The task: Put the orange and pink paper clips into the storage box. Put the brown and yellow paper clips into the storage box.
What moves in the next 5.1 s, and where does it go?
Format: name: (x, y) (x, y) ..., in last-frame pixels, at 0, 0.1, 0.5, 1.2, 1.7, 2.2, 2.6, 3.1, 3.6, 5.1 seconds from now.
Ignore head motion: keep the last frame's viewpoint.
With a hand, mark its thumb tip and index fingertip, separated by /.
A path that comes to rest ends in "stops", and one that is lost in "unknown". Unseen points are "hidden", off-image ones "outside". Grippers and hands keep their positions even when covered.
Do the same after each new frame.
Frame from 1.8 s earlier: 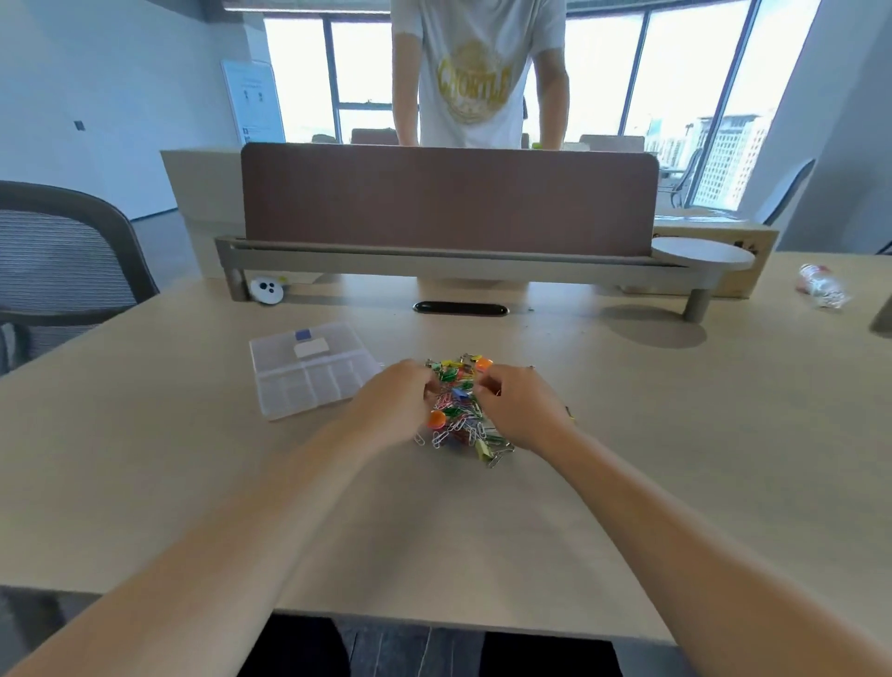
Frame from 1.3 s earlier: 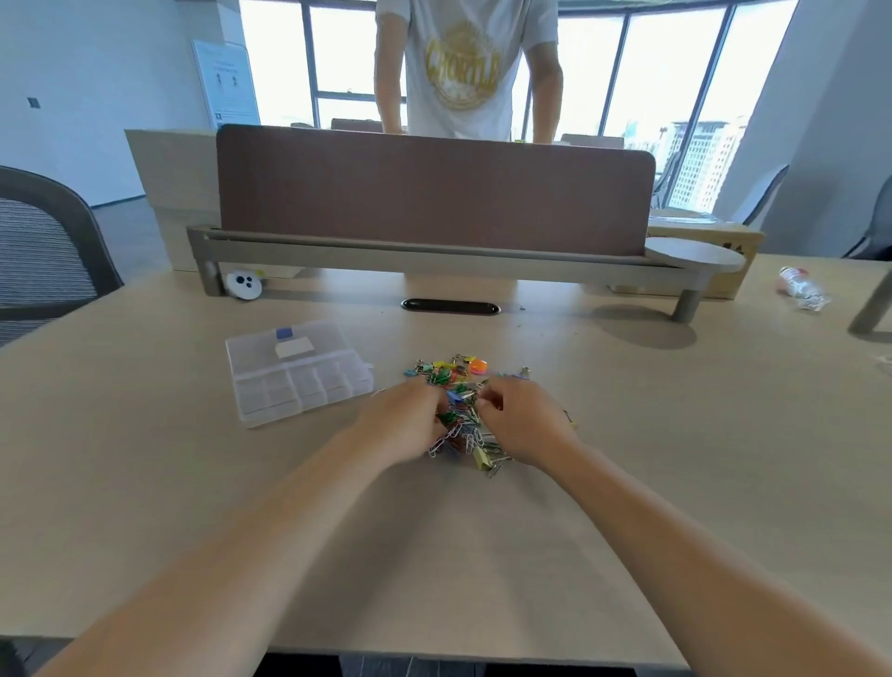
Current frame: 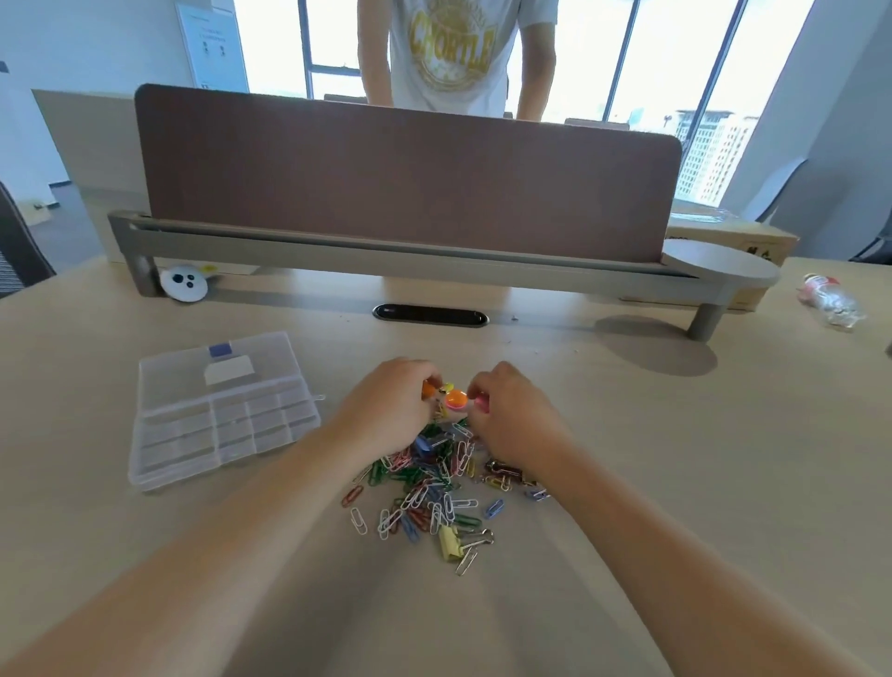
orange round magnet: (428, 389) (427, 390) (422, 385) (356, 395) (233, 382) (223, 390) hidden hidden hidden (228, 404)
orange round magnet: (456, 399) (456, 399) (448, 392) (393, 399) (269, 384) (248, 388) (252, 394) stops
pink round magnet: (482, 402) (478, 394) (458, 389) (409, 393) (280, 376) (260, 377) (265, 382) (285, 364) (275, 376) (285, 388)
left hand: (435, 396)/(446, 379) (433, 396)/(444, 377) (427, 386)/(436, 369) (364, 390)/(368, 367) (237, 381)/(236, 380) (234, 389)/(233, 383) (233, 393)/(238, 373) (240, 401)/(262, 376) (238, 395)/(264, 378) (424, 431)/(429, 427)
right hand: (470, 398)/(466, 388) (468, 393)/(466, 384) (449, 398)/(458, 383) (393, 403)/(397, 388) (267, 388)/(274, 376) (245, 391)/(253, 379) (248, 390)/(256, 377) (286, 359)/(283, 362) (267, 375)/(274, 370) (477, 432)/(479, 440)

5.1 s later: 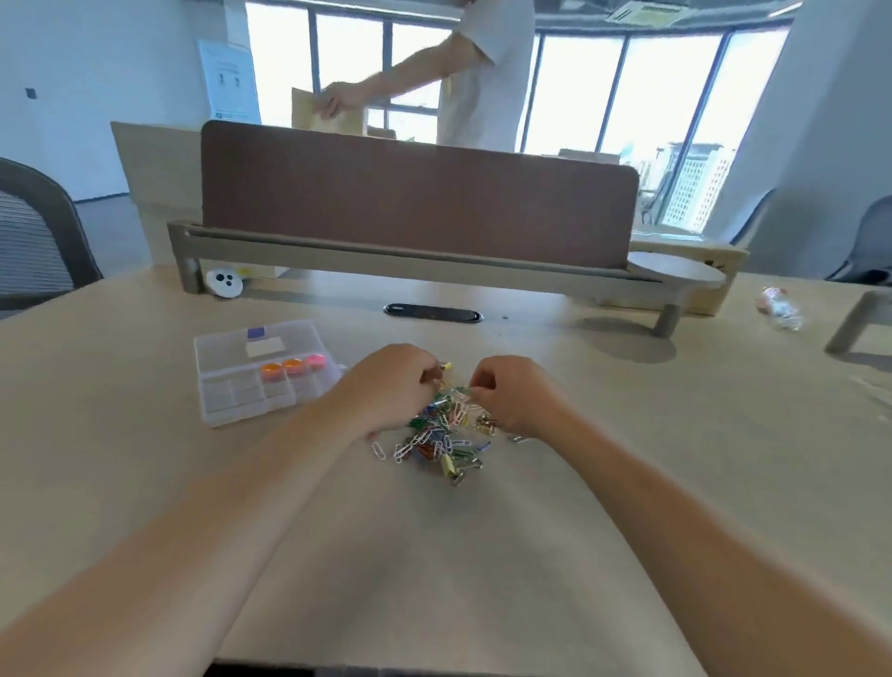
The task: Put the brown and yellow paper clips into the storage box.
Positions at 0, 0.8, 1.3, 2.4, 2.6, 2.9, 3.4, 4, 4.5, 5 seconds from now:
left hand: (431, 377)/(434, 379) (475, 460)/(465, 440) (463, 458)/(460, 442) (504, 394)/(493, 393) (497, 386)/(487, 384) (481, 386)/(471, 388) (458, 382)/(451, 384) (446, 398)/(440, 406) (389, 353)/(398, 359) (442, 402)/(424, 394)
right hand: (471, 383)/(473, 390) (528, 425)/(517, 408) (514, 423)/(511, 416) (554, 394)/(551, 394) (541, 384)/(528, 388) (494, 371)/(511, 386) (493, 388)/(512, 393) (493, 385)/(493, 384) (451, 358)/(441, 361) (459, 369)/(456, 371)

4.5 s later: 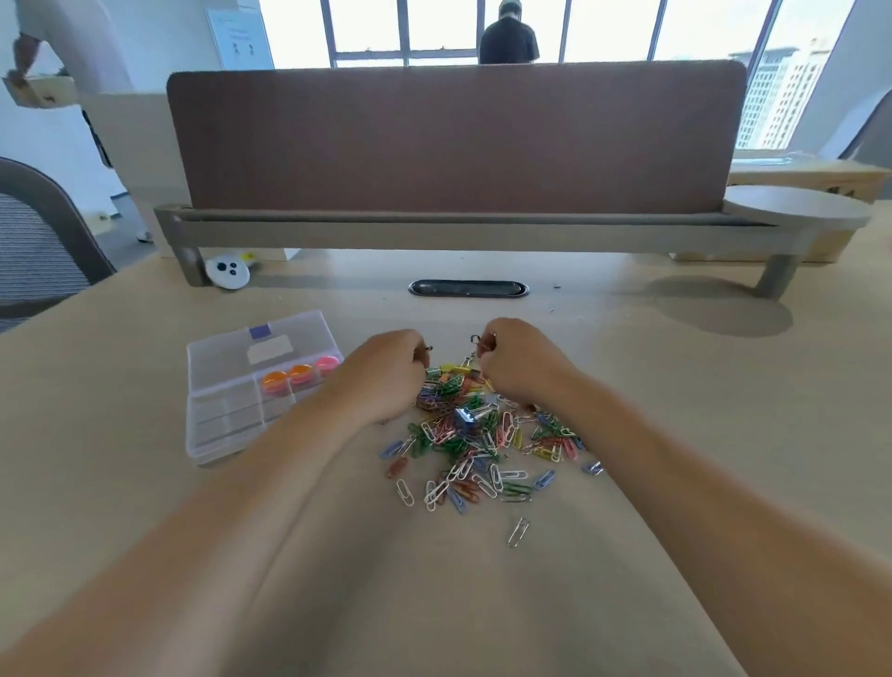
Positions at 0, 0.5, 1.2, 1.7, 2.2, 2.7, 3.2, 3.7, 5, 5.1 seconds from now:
blue binder clip: hidden hidden (285, 370) (280, 386) (291, 398) (290, 402) (300, 421) stops
blue binder clip: hidden hidden (353, 375) (342, 384) (353, 395) (342, 399) (338, 405) (338, 416) stops
left hand: (410, 355)/(423, 362) (484, 416)/(460, 406) (296, 373)/(277, 374) (286, 388)/(271, 383) (290, 406)/(283, 398) (307, 411)/(294, 396) (288, 401)/(291, 411) (276, 381)/(290, 394) (292, 399)/(298, 399) (295, 399)/(296, 391)
right hand: (493, 354)/(480, 358) (504, 368)/(500, 371) (357, 352)/(346, 359) (343, 369)/(351, 379) (358, 370)/(359, 377) (341, 380)/(341, 393) (338, 388)/(332, 388) (327, 363)/(330, 371) (321, 398)/(318, 387) (323, 398)/(319, 386)

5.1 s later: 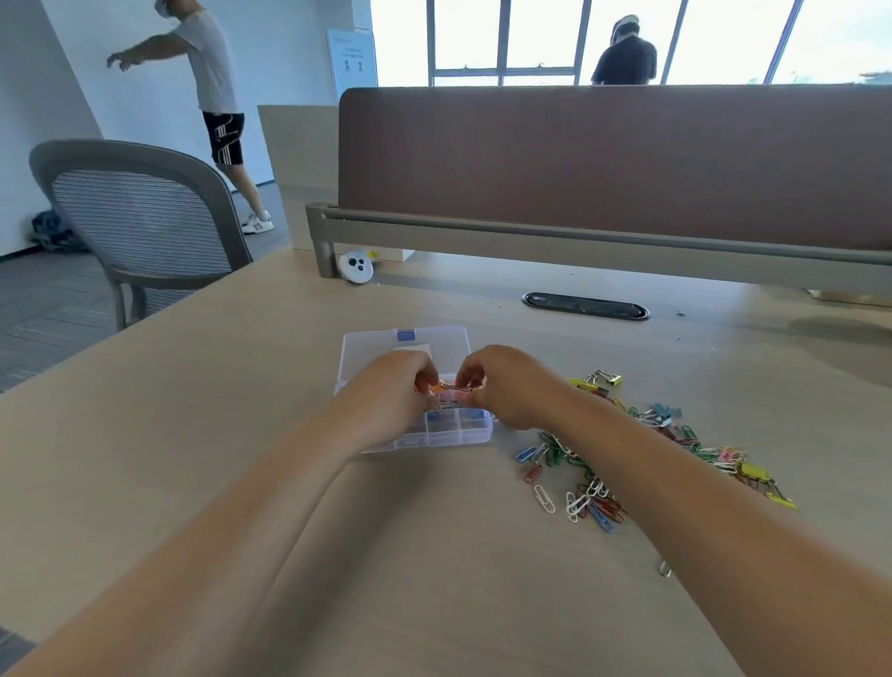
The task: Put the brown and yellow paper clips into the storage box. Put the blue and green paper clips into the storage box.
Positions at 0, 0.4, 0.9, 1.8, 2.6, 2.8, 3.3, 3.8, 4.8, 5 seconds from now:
left hand: (437, 392)/(438, 384) (438, 393)/(444, 391) (464, 385)/(466, 379) (739, 455)/(742, 443) (766, 476)/(769, 467) (756, 469)/(769, 456) (744, 467)/(759, 455) (761, 474)/(770, 477) (617, 386)/(644, 371) (606, 370)/(615, 365)
right hand: (459, 395)/(454, 383) (465, 394)/(461, 389) (483, 381)/(483, 384) (790, 467)/(782, 475) (771, 481)/(802, 496) (799, 492)/(798, 494) (799, 487)/(793, 482) (828, 483)/(805, 466) (730, 433)/(707, 438) (691, 409)/(666, 419)

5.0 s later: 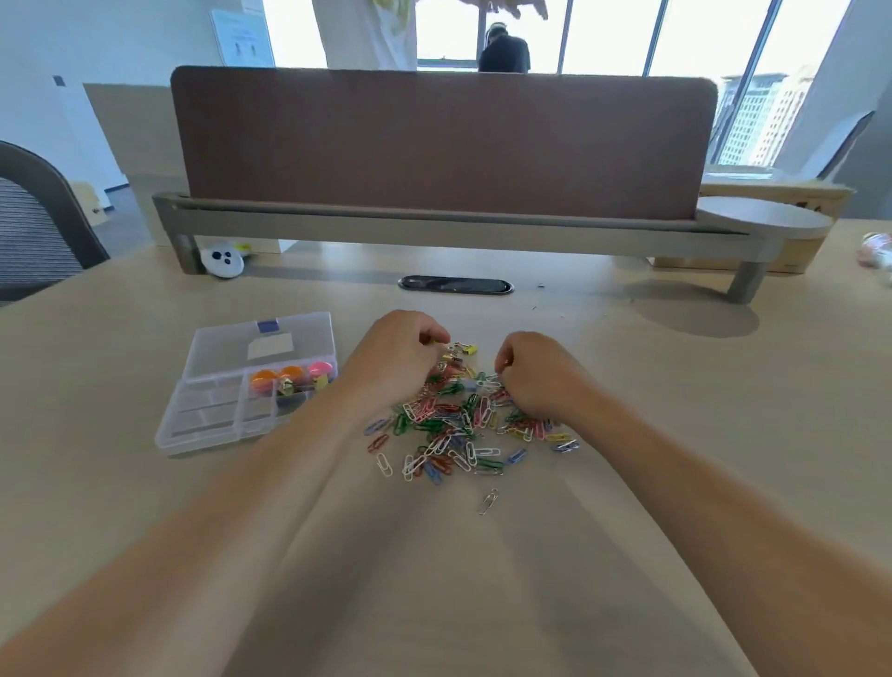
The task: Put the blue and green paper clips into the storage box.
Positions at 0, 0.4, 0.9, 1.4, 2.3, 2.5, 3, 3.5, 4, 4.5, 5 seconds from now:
light blue binder clip: (506, 380) (504, 383) (501, 387) (503, 373) (323, 379) (329, 380) (332, 380) (335, 386) (322, 388) hidden hidden
left hand: (440, 338)/(452, 333) (456, 341)/(463, 339) (475, 351)/(481, 350) (443, 350)/(450, 347) (302, 378)/(297, 380) (307, 386)/(316, 382) (317, 391)/(323, 394) (318, 397)/(323, 400) (311, 374)/(313, 378) (314, 383)/(321, 376) (311, 394)/(321, 394)
right hand: (519, 366)/(502, 378) (503, 356)/(494, 349) (494, 376)/(505, 377) (497, 361)/(503, 373) (328, 361)/(333, 367) (332, 366)/(346, 373) (333, 367)/(345, 373) (339, 368)/(357, 378) (329, 373)/(339, 388) (334, 351)/(348, 368) (328, 358)/(325, 363)

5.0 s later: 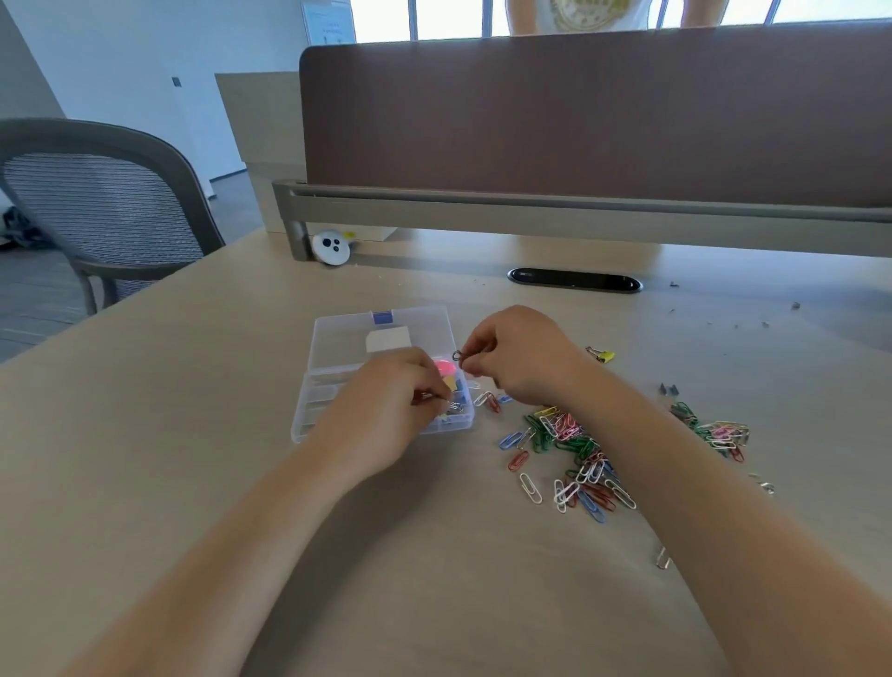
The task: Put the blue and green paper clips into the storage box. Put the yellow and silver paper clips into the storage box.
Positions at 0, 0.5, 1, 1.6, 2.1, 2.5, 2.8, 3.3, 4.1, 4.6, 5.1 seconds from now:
left hand: (444, 398)/(453, 398) (451, 404)/(449, 414) (446, 389)/(446, 397) (444, 387)/(446, 389) (447, 390)/(452, 397) (449, 384)/(456, 397) (490, 367)/(487, 384) (593, 349)/(593, 349) (568, 358)/(570, 357) (563, 361)/(577, 357) (570, 351)/(579, 349)
right hand: (462, 359)/(456, 364) (464, 372)/(472, 375) (461, 379)/(467, 375) (457, 388)/(459, 387) (461, 386)/(461, 389) (458, 386)/(462, 389) (515, 345)/(522, 351) (623, 358)/(629, 367) (588, 372)/(587, 365) (584, 366)/(599, 358) (586, 347)/(593, 351)

